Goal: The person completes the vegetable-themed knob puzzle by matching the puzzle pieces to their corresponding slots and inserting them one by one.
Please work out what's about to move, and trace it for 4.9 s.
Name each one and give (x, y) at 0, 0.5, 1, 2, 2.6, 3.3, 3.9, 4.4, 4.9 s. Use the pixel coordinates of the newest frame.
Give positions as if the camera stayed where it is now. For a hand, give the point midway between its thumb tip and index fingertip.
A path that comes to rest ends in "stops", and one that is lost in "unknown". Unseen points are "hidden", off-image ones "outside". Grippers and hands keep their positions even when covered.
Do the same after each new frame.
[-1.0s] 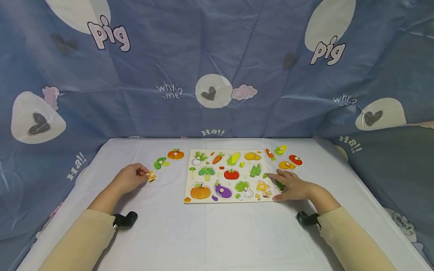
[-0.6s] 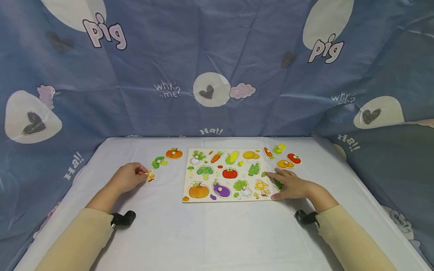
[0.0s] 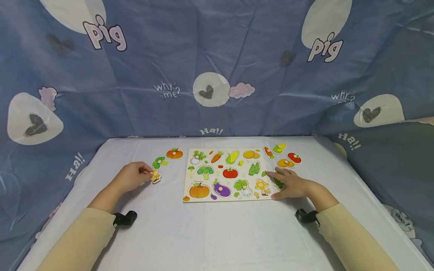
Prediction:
yellow mushroom puzzle piece: (155, 176) (165, 175) (185, 173) (234, 173) (256, 181) (265, 187) stops
left hand: (148, 175) (157, 173) (178, 172) (227, 171) (249, 178) (258, 183) (258, 186) (258, 185) (250, 176)

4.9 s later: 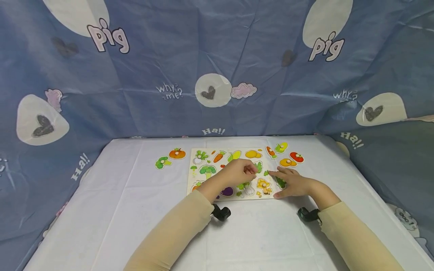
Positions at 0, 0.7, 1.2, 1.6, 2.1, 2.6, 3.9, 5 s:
green broccoli puzzle piece: (163, 162) (163, 162) (163, 162) (163, 162) (163, 162) (165, 160) (164, 162) (183, 165)
left hand: (252, 175) (223, 165) (190, 156) (174, 157) (163, 158) (159, 161) (158, 164) (177, 167)

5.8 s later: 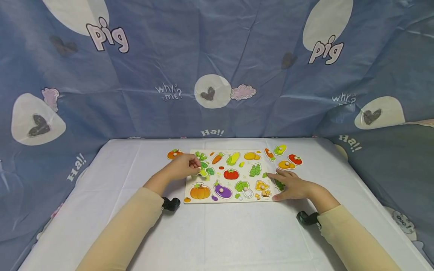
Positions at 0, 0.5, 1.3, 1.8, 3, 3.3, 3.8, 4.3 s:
left hand: (195, 169) (199, 174) (202, 173) (202, 172) (194, 167) (184, 159) (172, 154) (171, 154)

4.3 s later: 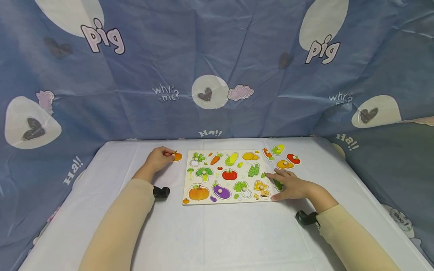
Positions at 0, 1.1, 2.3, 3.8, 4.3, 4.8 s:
orange pumpkin puzzle piece: (174, 156) (173, 158) (180, 167) (197, 189) (199, 192) (199, 193)
left hand: (169, 155) (168, 159) (175, 167) (192, 188) (194, 191) (195, 193)

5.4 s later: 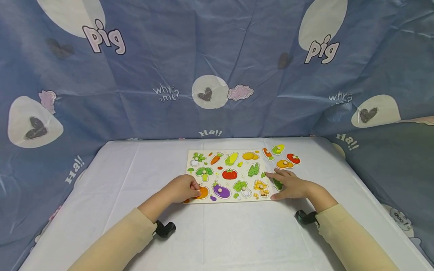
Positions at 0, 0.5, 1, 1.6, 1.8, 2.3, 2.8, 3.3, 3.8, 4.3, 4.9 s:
left hand: (195, 194) (195, 193) (195, 192) (188, 179) (186, 176) (184, 177) stops

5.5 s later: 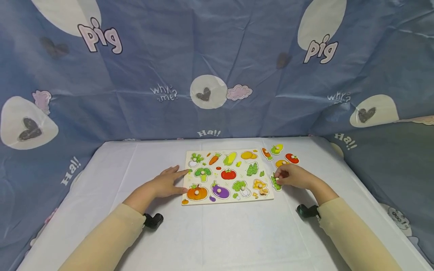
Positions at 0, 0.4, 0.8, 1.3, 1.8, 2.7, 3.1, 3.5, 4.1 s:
green pea pod puzzle piece: (276, 181) (276, 181) (277, 180) (273, 173) (264, 168) (253, 170) stops
right hand: (271, 181) (272, 181) (273, 178) (269, 172) (260, 168) (249, 167) (248, 168) (248, 168) (254, 163)

